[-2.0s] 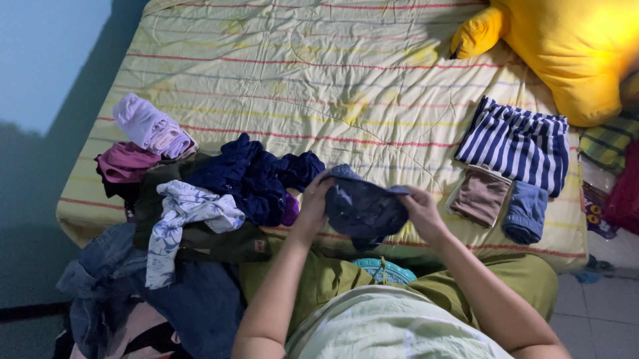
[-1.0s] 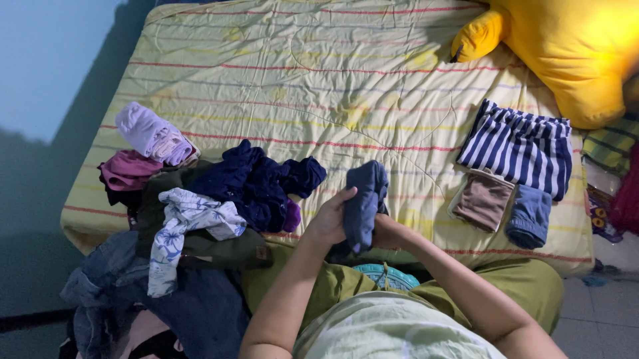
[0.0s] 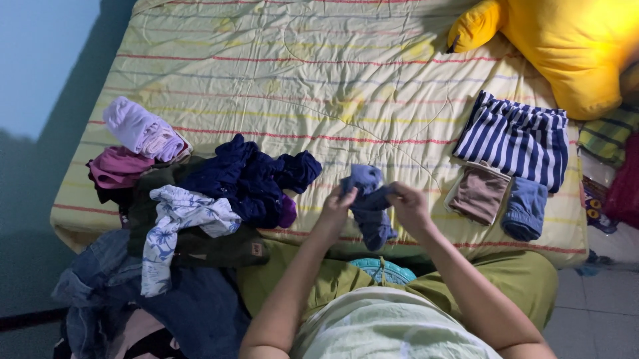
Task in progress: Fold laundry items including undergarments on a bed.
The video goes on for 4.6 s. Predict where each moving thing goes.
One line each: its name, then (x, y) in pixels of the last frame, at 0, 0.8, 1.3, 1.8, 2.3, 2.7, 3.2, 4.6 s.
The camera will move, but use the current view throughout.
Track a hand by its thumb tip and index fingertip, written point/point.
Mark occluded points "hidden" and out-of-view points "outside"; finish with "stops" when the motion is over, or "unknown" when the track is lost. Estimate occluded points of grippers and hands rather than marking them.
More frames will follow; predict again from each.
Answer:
slate blue briefs: (369, 204) (377, 186) (366, 182) (363, 187) (368, 179) (368, 189) (361, 185) (379, 170)
left hand: (355, 191)/(358, 187) (287, 173)/(307, 172) (359, 185)/(368, 177) (342, 185)/(341, 178) (326, 186)/(317, 173) (334, 196)/(311, 191) (307, 168)/(294, 165) (321, 196)/(323, 197)
right hand: (386, 196)/(381, 193) (463, 168)/(465, 163) (362, 220)/(366, 198) (392, 194)/(393, 185) (436, 172)/(438, 165) (441, 183)/(440, 176) (444, 185)/(432, 184) (445, 197)/(442, 193)

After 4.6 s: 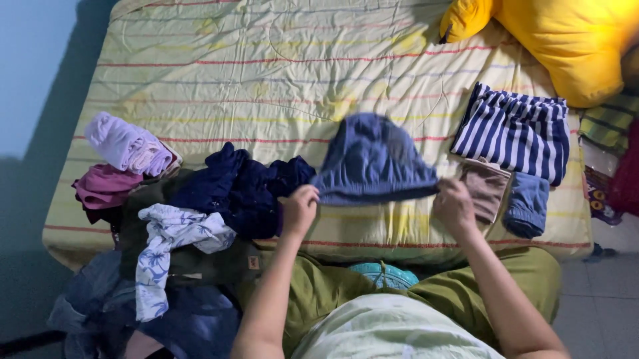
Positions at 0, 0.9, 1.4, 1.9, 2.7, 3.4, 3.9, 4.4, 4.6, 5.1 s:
slate blue briefs: (371, 167) (369, 172) (371, 189) (379, 196) (371, 196) (372, 213) (374, 214) (370, 215) stops
left hand: (313, 198)/(315, 199) (317, 213)/(320, 203) (327, 229)/(331, 224) (349, 163)/(349, 157) (324, 165)/(326, 162) (339, 232)/(333, 230) (336, 194)/(336, 188) (307, 210)/(302, 203) (307, 216)/(300, 205) (314, 215)/(297, 204)
right hand: (441, 190)/(438, 185) (439, 205)/(423, 193) (429, 233)/(419, 221) (395, 170)/(389, 157) (410, 158)/(408, 152) (408, 234)/(405, 227) (408, 201)/(405, 188) (428, 208)/(437, 191) (433, 211)/(442, 193) (431, 218)/(436, 195)

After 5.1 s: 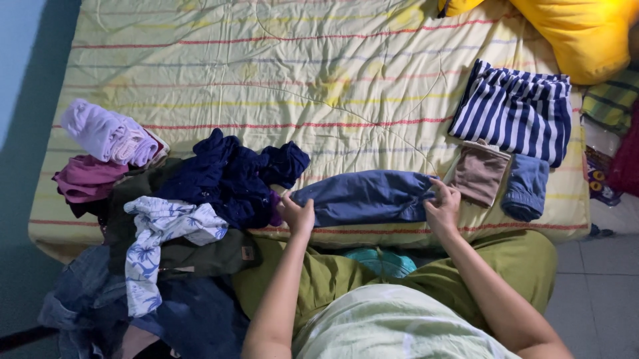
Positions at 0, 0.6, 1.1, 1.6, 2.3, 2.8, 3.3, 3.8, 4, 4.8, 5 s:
slate blue briefs: (363, 197) (358, 197) (358, 198) (350, 196) (344, 195) (343, 195) (343, 194) (353, 193) (352, 193) (348, 189) (345, 188)
left hand: (310, 201)/(293, 191) (391, 220)/(397, 189) (390, 216)/(399, 196) (385, 201)/(378, 190) (366, 200)/(360, 186) (366, 208)/(368, 191) (365, 203)/(366, 191) (385, 193)/(379, 181) (382, 185)/(384, 178) (363, 180)/(367, 173) (358, 179)/(365, 173)
right hand: (427, 200)/(432, 178) (417, 205)/(416, 187) (416, 208)/(416, 177) (385, 212)/(378, 174) (379, 215)/(375, 177) (374, 220)/(369, 184) (377, 204)/(386, 180) (389, 199)/(390, 166) (387, 202)/(384, 167) (370, 205)/(370, 177) (366, 199)/(363, 174)

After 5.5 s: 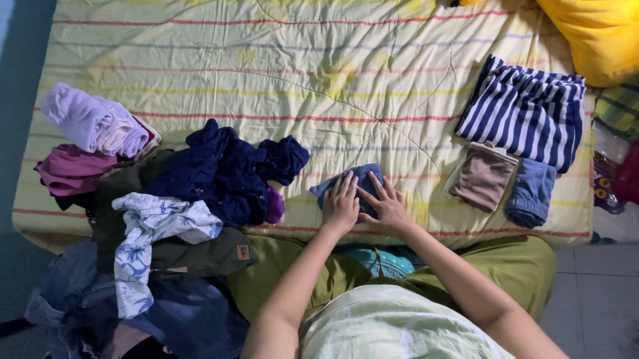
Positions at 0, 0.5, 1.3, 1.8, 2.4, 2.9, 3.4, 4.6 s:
slate blue briefs: (351, 189) (358, 192) (355, 206) (358, 216) (442, 185) (536, 204) (540, 197) (533, 194)
left hand: (358, 199)/(355, 175) (355, 186)/(350, 178) (346, 195)/(342, 175) (353, 222)/(352, 199) (425, 188)/(425, 177) (510, 200)/(503, 174) (517, 201)/(524, 173) (500, 206)/(503, 190)
right hand: (358, 217)/(356, 186) (366, 213)/(382, 187) (363, 237)/(353, 218) (366, 232)/(370, 208) (459, 193)/(465, 166) (554, 192)/(580, 178) (551, 202)/(558, 166) (545, 205)/(554, 179)

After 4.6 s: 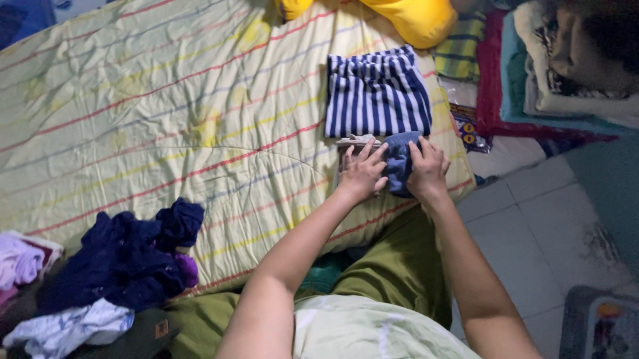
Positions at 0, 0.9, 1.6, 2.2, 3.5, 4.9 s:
dark navy briefs: (130, 264) (130, 264) (138, 261) (177, 246) (232, 206) (254, 241)
left hand: (385, 182)/(382, 168) (221, 246)/(219, 250) (184, 258)/(177, 259) (221, 266)/(221, 271) (219, 248)/(209, 239) (196, 254)/(203, 254)
right hand: (416, 167)/(412, 142) (255, 220)/(256, 219) (220, 254)/(219, 252) (222, 233)/(204, 222) (254, 181)/(242, 178) (282, 182)/(291, 183)

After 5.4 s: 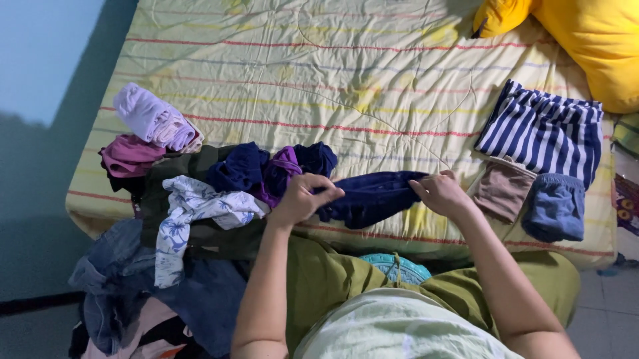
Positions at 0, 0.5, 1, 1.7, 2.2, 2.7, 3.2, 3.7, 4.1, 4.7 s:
dark navy briefs: (371, 198) (383, 207) (369, 204) (377, 202) (372, 200) (365, 200) (367, 201) (361, 199) (352, 196) (352, 196)
left hand: (341, 195)/(337, 193) (354, 212)/(353, 202) (349, 182)/(356, 176) (362, 180)/(371, 174) (353, 179)/(362, 171) (341, 178)/(347, 166) (352, 180)/(358, 169) (336, 175)/(344, 167) (321, 172)/(326, 164) (320, 172)/(326, 165)
right hand: (412, 184)/(421, 197) (423, 172)/(433, 184) (403, 182)/(402, 183) (381, 181)/(380, 176) (396, 174)/(395, 169) (428, 158)/(428, 155) (370, 190)/(367, 179) (404, 172)/(403, 169) (440, 172)/(439, 169) (448, 171)/(444, 171)

